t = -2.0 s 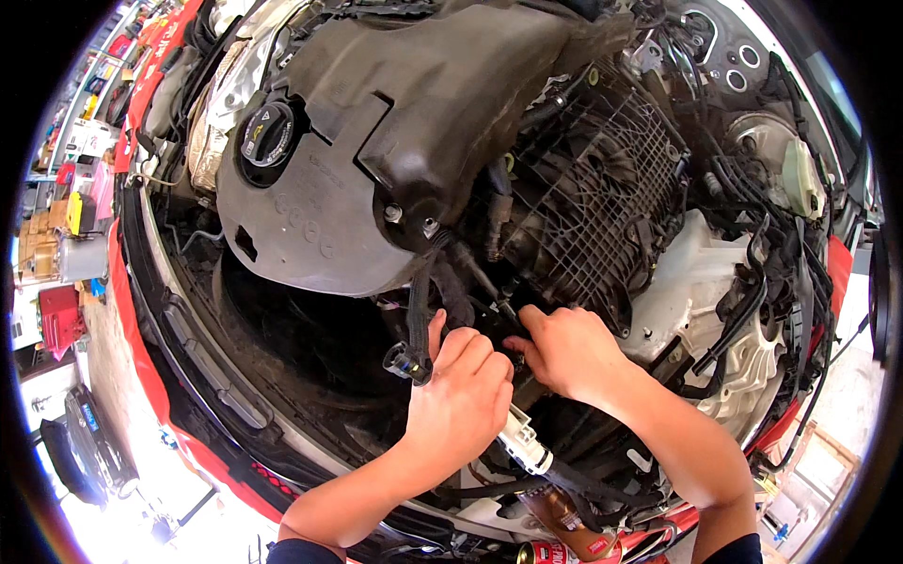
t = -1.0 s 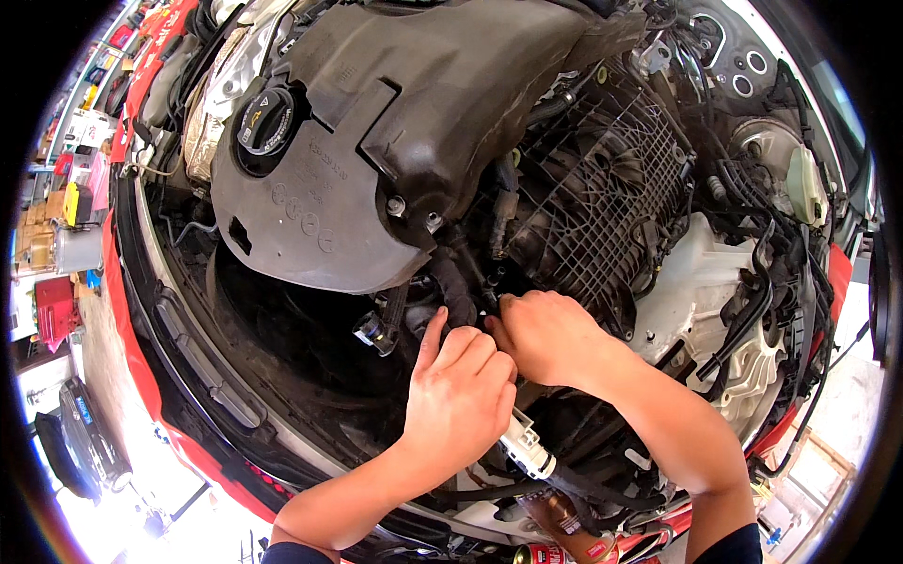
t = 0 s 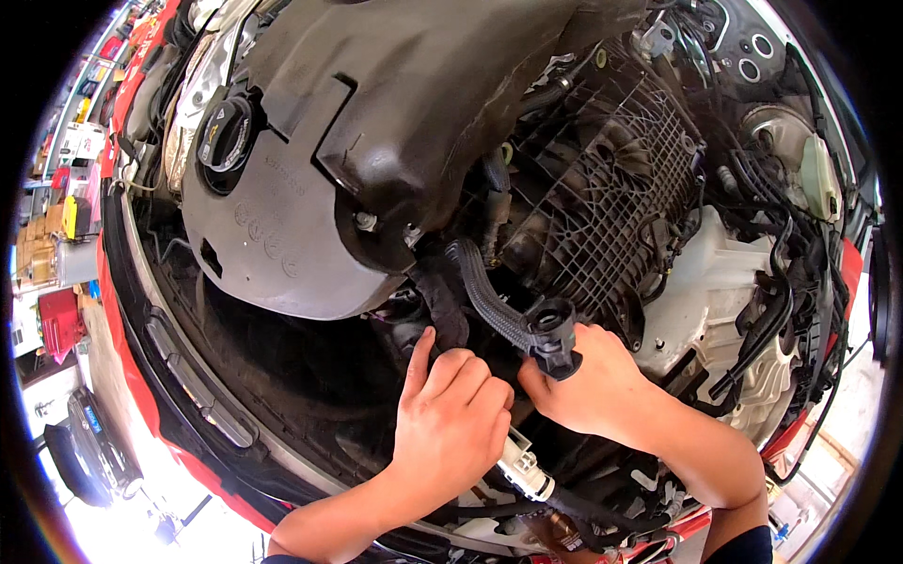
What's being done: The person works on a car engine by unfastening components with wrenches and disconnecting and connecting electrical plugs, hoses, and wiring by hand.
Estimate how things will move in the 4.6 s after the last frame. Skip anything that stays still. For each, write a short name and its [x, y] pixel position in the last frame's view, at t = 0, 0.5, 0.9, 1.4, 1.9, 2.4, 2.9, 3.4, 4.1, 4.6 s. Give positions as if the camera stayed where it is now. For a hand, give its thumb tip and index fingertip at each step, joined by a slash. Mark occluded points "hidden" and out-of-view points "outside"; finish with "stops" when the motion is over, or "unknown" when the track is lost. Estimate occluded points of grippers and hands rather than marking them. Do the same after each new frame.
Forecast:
black ribbed hose with connector: [473, 275] [565, 195] [598, 281] [596, 250] [594, 247] [484, 242] [459, 281] [502, 257] [507, 257] [492, 260]
wiring harness with white plastic bracket: [518, 462] [519, 459] [512, 451] [494, 426] [503, 435] [497, 434] [510, 445] [508, 450] stops
left hand: [499, 403]/[494, 404] [501, 403]/[498, 404] [486, 388]/[499, 363] [480, 299]/[442, 276] [458, 305]/[443, 256] [465, 313]/[439, 262] [470, 334]/[408, 287] [482, 325]/[407, 279] [483, 328]/[406, 276] [480, 325]/[405, 271]
right hand: [531, 362]/[549, 354] [554, 334]/[561, 326] [544, 349]/[547, 336] [541, 324]/[545, 316] [541, 329]/[544, 317] [532, 337]/[554, 336] [530, 344]/[547, 334] [553, 352]/[564, 341] [553, 336]/[575, 331] [541, 328]/[577, 326]

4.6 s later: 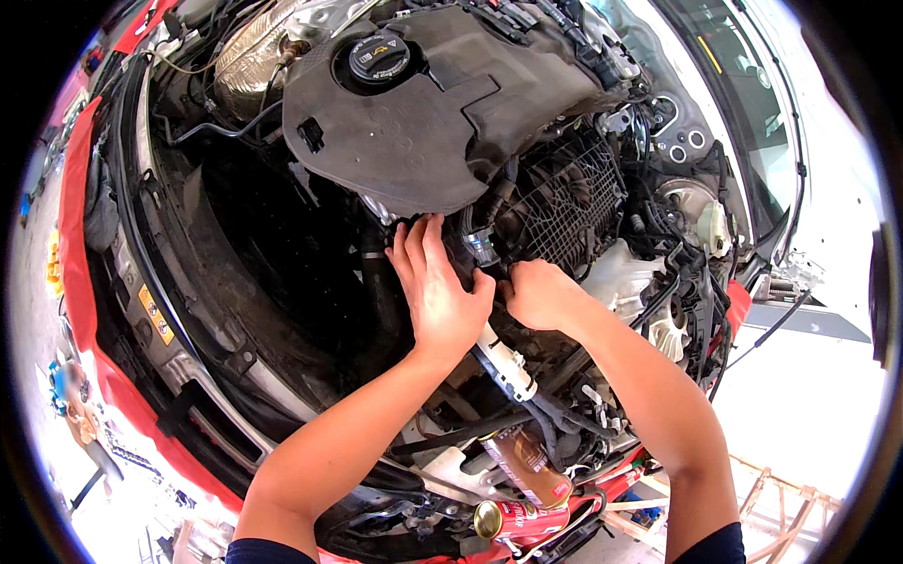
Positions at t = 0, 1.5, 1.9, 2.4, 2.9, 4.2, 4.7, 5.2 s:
black ribbed hose with connector: [473, 237] [426, 206] [410, 216] [477, 242] [482, 254] [476, 238] [418, 221] [424, 216]
wiring harness with white plastic bracket: [501, 361] [525, 331] stops
left hand: [473, 271]/[437, 215] [450, 221]/[426, 214] [451, 226]/[416, 215] [435, 224]/[409, 215] [435, 226]/[401, 220] [439, 233]/[416, 224] [438, 227]/[421, 221] [453, 230]/[423, 248]
right hand: [504, 291]/[526, 297] [488, 257]/[510, 258] [480, 257]/[495, 263] [500, 267]/[519, 265] [531, 313]/[546, 305] [537, 322]/[539, 320] [543, 263]/[538, 251] [461, 210]/[444, 161]

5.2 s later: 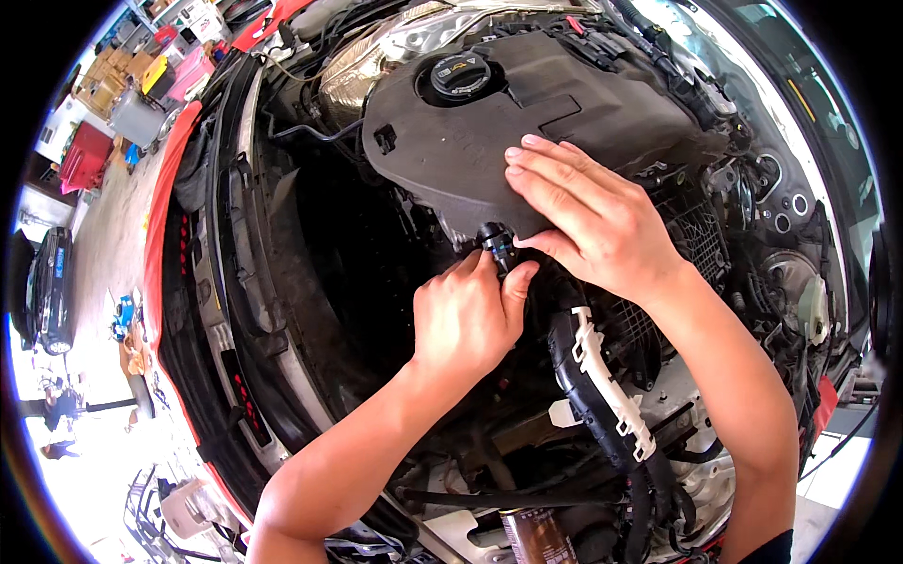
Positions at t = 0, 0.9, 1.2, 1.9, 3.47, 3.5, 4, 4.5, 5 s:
black ribbed hose with connector: [498, 245] [501, 244] [497, 244] [499, 247] [527, 230] [529, 230] [550, 233] [546, 228] [525, 230]
dark plastic engine cover: [522, 124] [522, 124] [522, 124] [522, 124] [522, 124] [527, 115] [523, 111] [521, 106] [530, 123]
left hand: [525, 264]/[494, 281] [523, 263]/[484, 287] [519, 261]/[487, 286] [525, 253]/[509, 286] [525, 214]/[531, 254] [514, 208]/[527, 252] [473, 166]/[486, 212] [476, 172]/[490, 207] [517, 231]/[478, 216]
right hand: [535, 241]/[516, 178] [535, 237]/[524, 180] [534, 239]/[529, 184] [513, 273]/[525, 265] [540, 250]/[551, 254] [541, 249]/[552, 254] [543, 251]/[551, 250] [541, 251]/[540, 256] [518, 258]/[534, 263]

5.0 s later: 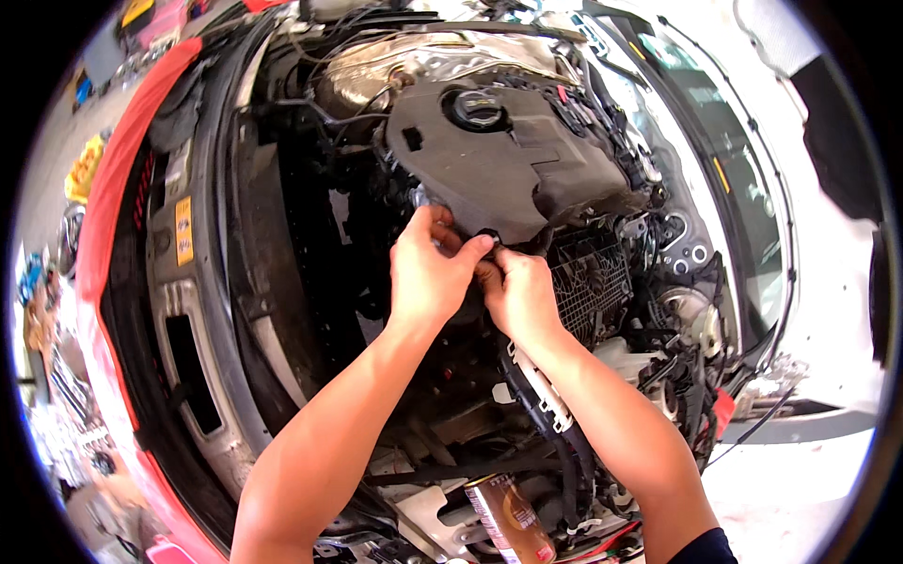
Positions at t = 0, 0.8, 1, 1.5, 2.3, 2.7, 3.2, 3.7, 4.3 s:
black ribbed hose with connector: [488, 243] [472, 226] [471, 230] [497, 327] [497, 331] [496, 337] [489, 331] [516, 325] [501, 323]
wiring harness with white plastic bracket: [533, 384] [533, 384] [533, 384] [525, 392] [497, 417] [485, 433] [490, 427] [507, 432] [526, 424]
left hand: [486, 242]/[451, 225] [479, 236]/[443, 218] [474, 239]/[433, 232] [532, 352]/[514, 345] [518, 389]/[522, 370] [510, 385]/[498, 372] [517, 379]/[509, 364] [523, 380]/[513, 378] [542, 370]/[532, 371]
right hand: [478, 265]/[488, 271] [474, 246]/[481, 253] [493, 250]/[501, 248] [544, 378]/[554, 376] [545, 379]/[549, 376] [530, 389]/[542, 391] [523, 385]/[538, 388] [540, 391]/[547, 348] [519, 377]/[521, 337]

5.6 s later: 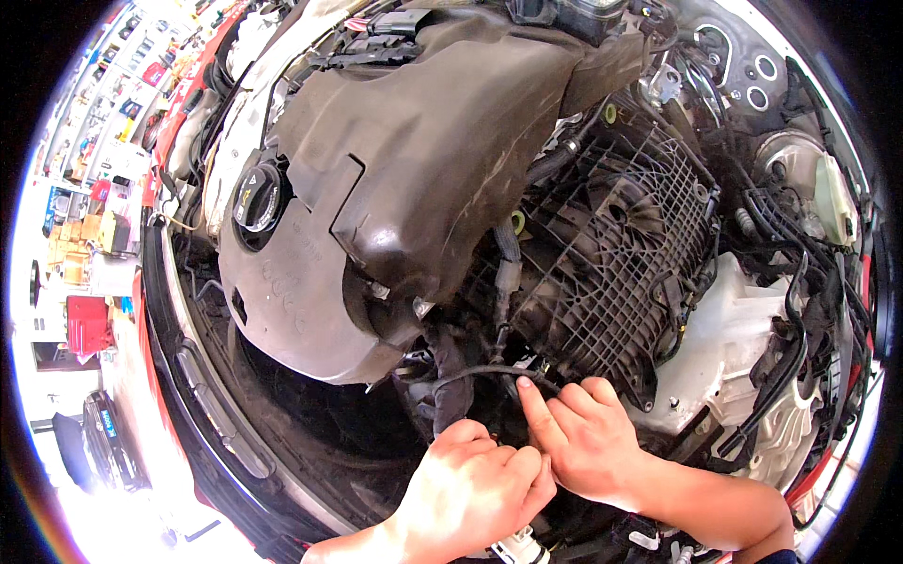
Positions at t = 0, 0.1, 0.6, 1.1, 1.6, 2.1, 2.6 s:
wiring harness with white plastic bracket: [516, 544] [516, 546] [513, 546] [517, 548] [523, 547] [521, 544] [454, 393]
right hand: [542, 441]/[525, 383] [542, 438]/[527, 378] [515, 408]/[540, 401] [512, 397]/[543, 396] [505, 406]/[530, 401] [501, 412]/[523, 400] [510, 404]/[529, 393]

